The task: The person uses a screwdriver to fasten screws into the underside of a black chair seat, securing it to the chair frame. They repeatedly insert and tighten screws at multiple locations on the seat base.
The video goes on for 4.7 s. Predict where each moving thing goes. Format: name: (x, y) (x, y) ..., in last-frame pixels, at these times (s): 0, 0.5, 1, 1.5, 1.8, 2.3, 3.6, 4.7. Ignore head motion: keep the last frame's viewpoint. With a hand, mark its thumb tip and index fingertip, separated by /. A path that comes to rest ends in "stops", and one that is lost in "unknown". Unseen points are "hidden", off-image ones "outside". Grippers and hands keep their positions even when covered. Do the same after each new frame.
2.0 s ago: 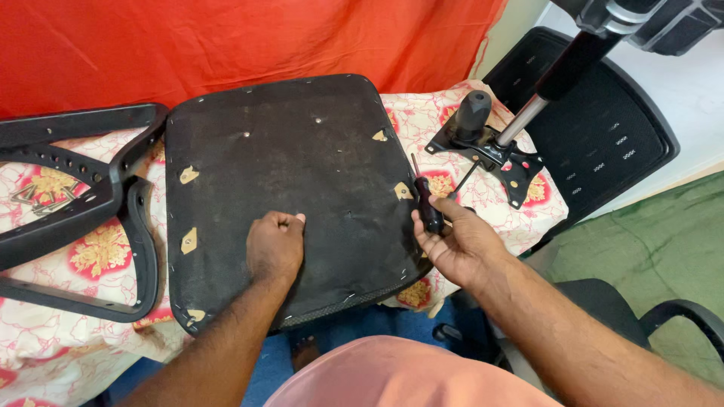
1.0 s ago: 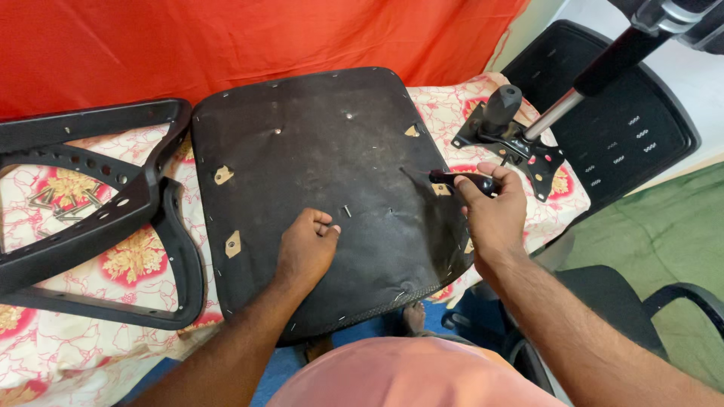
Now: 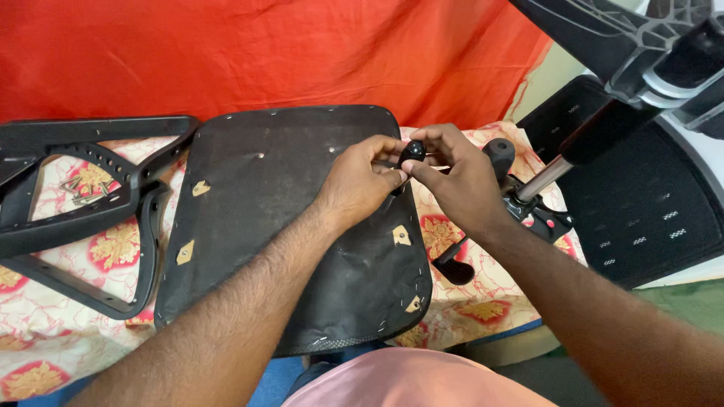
black-handled screwdriver: (408, 162) (403, 152) (400, 144) (409, 132) (410, 131) (411, 130) (406, 133) (401, 129)
left hand: (403, 175)/(405, 152) (342, 159)/(348, 145) (342, 156)/(346, 145) (395, 132)/(399, 120) (408, 127)/(408, 114) (411, 122)/(413, 111) (411, 121)/(421, 111) (410, 113)/(415, 103)
right hand: (408, 167)/(415, 141) (413, 139)/(428, 120) (407, 133)/(422, 115) (414, 121)/(428, 101) (413, 118)/(424, 97) (416, 115)/(429, 95) (412, 111)/(412, 100) (417, 86)/(404, 93)

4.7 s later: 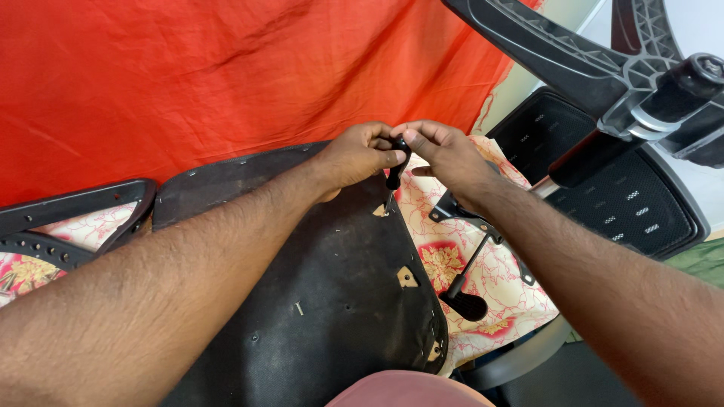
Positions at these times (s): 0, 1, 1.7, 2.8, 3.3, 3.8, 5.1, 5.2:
left hand: (403, 155)/(404, 143) (410, 156)/(399, 124) (404, 158)/(407, 153) (405, 161)/(397, 146) (403, 158)/(406, 148) (403, 160)/(401, 146) (403, 161)/(398, 152) (405, 163)/(394, 154)
right hand: (407, 131)/(393, 137) (420, 125)/(399, 131) (409, 137)/(393, 139) (396, 141)/(402, 138) (407, 129)/(390, 135) (399, 144)/(394, 136) (393, 137)/(398, 131) (394, 140)/(398, 136)

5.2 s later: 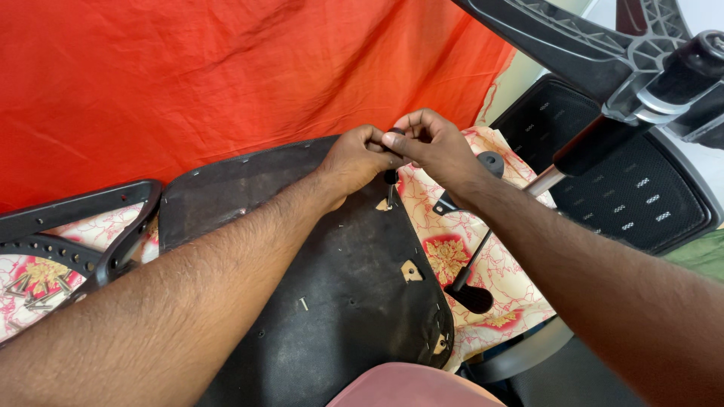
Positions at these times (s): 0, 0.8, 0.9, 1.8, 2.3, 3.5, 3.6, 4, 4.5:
left hand: (403, 159)/(391, 149) (406, 163)/(392, 149) (405, 160)/(395, 147) (405, 159)/(394, 144) (401, 155)/(400, 146) (405, 157)/(389, 143) (401, 155)/(393, 138) (399, 151)/(393, 142) (399, 148)/(400, 134)
right hand: (389, 136)/(394, 132) (390, 137)/(402, 131) (393, 135)/(398, 130) (394, 136)/(398, 129) (397, 134)/(400, 123) (394, 137)/(398, 129) (396, 135)/(398, 130) (395, 134)/(402, 121) (406, 131)/(394, 125)

